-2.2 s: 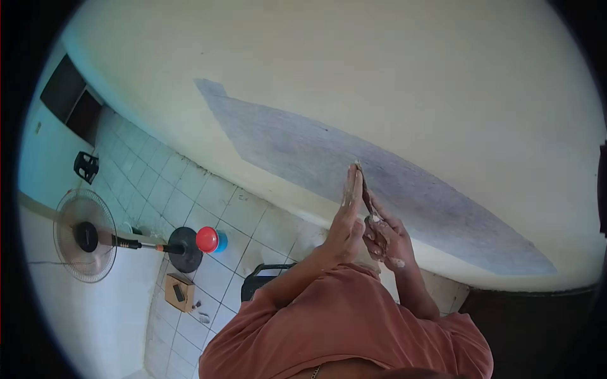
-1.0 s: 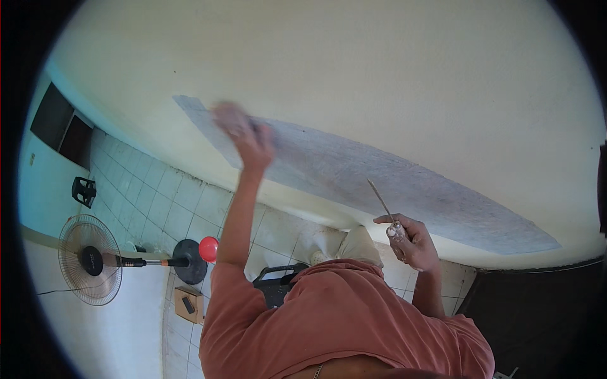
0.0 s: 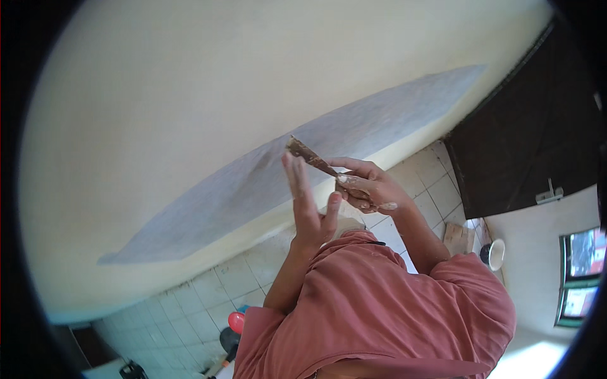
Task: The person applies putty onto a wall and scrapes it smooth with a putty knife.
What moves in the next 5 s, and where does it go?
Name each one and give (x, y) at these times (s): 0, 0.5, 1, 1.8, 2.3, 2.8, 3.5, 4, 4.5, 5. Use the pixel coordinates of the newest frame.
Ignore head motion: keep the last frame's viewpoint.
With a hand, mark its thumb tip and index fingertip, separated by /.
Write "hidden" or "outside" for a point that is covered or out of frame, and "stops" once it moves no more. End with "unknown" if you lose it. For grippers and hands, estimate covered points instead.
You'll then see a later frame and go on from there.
putty knife with wooden handle: (330, 171) (359, 158) (359, 147) (273, 192) (295, 166) (291, 219) (307, 205) (274, 196) (229, 181) (218, 190)
left hand: (341, 195)/(304, 159) (346, 131)/(354, 128) (323, 132)/(333, 125) (250, 196)/(214, 194) (243, 225)/(228, 219) (279, 219)/(280, 199) (293, 225)/(291, 225) (234, 211)/(239, 202) (187, 181)/(197, 171) (177, 186)/(191, 178)
right hand: (343, 177)/(326, 163) (365, 161)/(346, 160) (378, 152)/(355, 148) (289, 193)/(277, 197) (315, 170)/(303, 172) (320, 206)/(307, 204) (316, 198)/(314, 199) (294, 197)/(269, 198) (236, 176)/(213, 172) (225, 192)/(207, 186)

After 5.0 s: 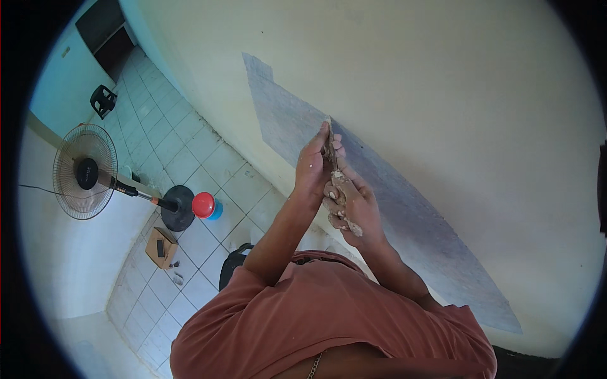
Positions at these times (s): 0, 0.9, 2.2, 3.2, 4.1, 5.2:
putty knife with wooden handle: (335, 169) (337, 176) (312, 189) (277, 175) (268, 171) (261, 164)
left hand: (323, 125)/(335, 136) (322, 134)/(329, 142) (311, 175)/(321, 177) (271, 162)/(288, 168) (265, 155)/(279, 164) (258, 146)/(273, 157)
right hand: (339, 179)/(335, 156) (342, 189)/(333, 183) (318, 178)/(306, 188) (284, 165)/(278, 165) (277, 161)/(274, 161) (271, 155)/(269, 153)

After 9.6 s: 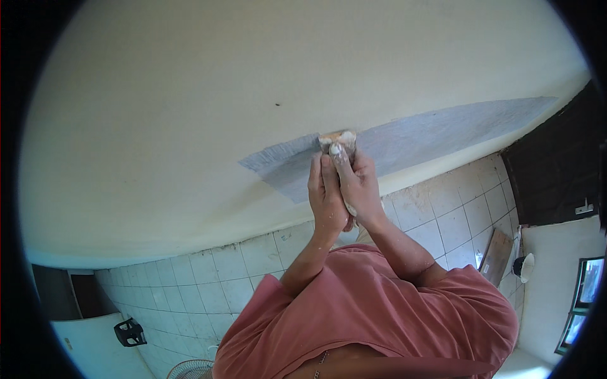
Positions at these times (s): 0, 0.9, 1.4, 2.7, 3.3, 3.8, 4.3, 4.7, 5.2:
putty knife with wooden handle: (339, 165) (340, 171) (336, 162) (337, 160) (341, 166) (343, 160) (338, 156) (340, 169) (347, 153)
left hand: (325, 160)/(339, 155) (327, 162)/(340, 158) (323, 158)/(336, 155) (322, 154)/(337, 153) (331, 160)/(341, 155) (331, 158)/(344, 158) (330, 158)/(341, 152) (320, 162)/(336, 161) (336, 149)/(340, 142)
right hand: (338, 154)/(329, 157) (338, 153)/(327, 154) (333, 147)/(324, 153) (334, 142)/(324, 147) (340, 152)/(330, 156) (341, 150)/(331, 153) (338, 145)/(327, 147) (337, 152)/(328, 156) (343, 139)/(334, 136)

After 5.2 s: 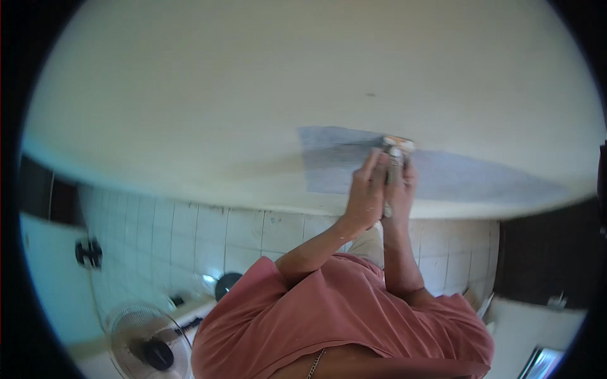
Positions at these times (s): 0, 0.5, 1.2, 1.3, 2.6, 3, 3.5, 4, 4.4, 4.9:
putty knife with wooden handle: (391, 168) (383, 199) (413, 210) (411, 205) (380, 187) (381, 190) (386, 190) (392, 190) (391, 205) (425, 236)
left hand: (386, 161)/(388, 155) (369, 174)/(380, 167) (405, 183)/(408, 175) (403, 184)/(413, 178) (374, 170)/(381, 187) (376, 169)/(378, 187) (381, 171)/(385, 186) (389, 170)/(393, 184) (379, 184)/(388, 190) (388, 223)/(379, 205)
right hand: (391, 153)/(382, 147) (375, 185)/(372, 164) (412, 188)/(397, 189) (408, 184)/(397, 183) (381, 181)/(373, 199) (382, 182)/(371, 196) (387, 179)/(375, 190) (395, 179)/(382, 191) (395, 188)/(384, 194) (405, 222)/(403, 240)

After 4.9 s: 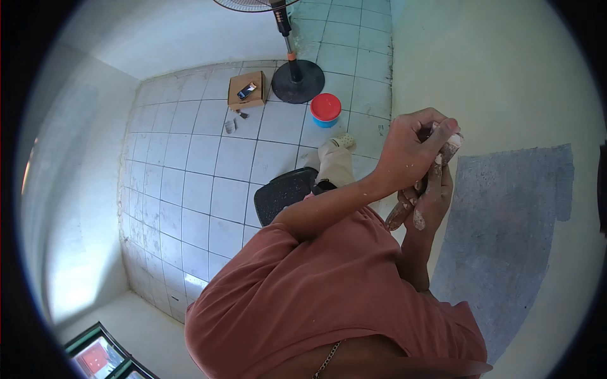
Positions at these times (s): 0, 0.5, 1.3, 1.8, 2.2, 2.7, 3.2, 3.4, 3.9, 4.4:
putty knife with wooden handle: (426, 175) (438, 145) (511, 201) (508, 201) (503, 202) (508, 204) (513, 200) (500, 202) stops
left hand: (451, 127)/(455, 131) (445, 119)/(449, 98) (519, 187)/(517, 200) (519, 187)/(511, 201) (513, 190)/(504, 201) (517, 190)/(507, 202) (522, 189)/(512, 198) (513, 189)/(505, 200) (513, 193)/(503, 203) (515, 193)/(505, 202)
right hand: (438, 157)/(423, 158) (450, 131)/(433, 130) (516, 200)/(504, 195) (508, 202)/(494, 196) (511, 203)/(499, 194) (513, 205)/(497, 195) (518, 201)/(504, 193) (506, 202)/(492, 195) stops

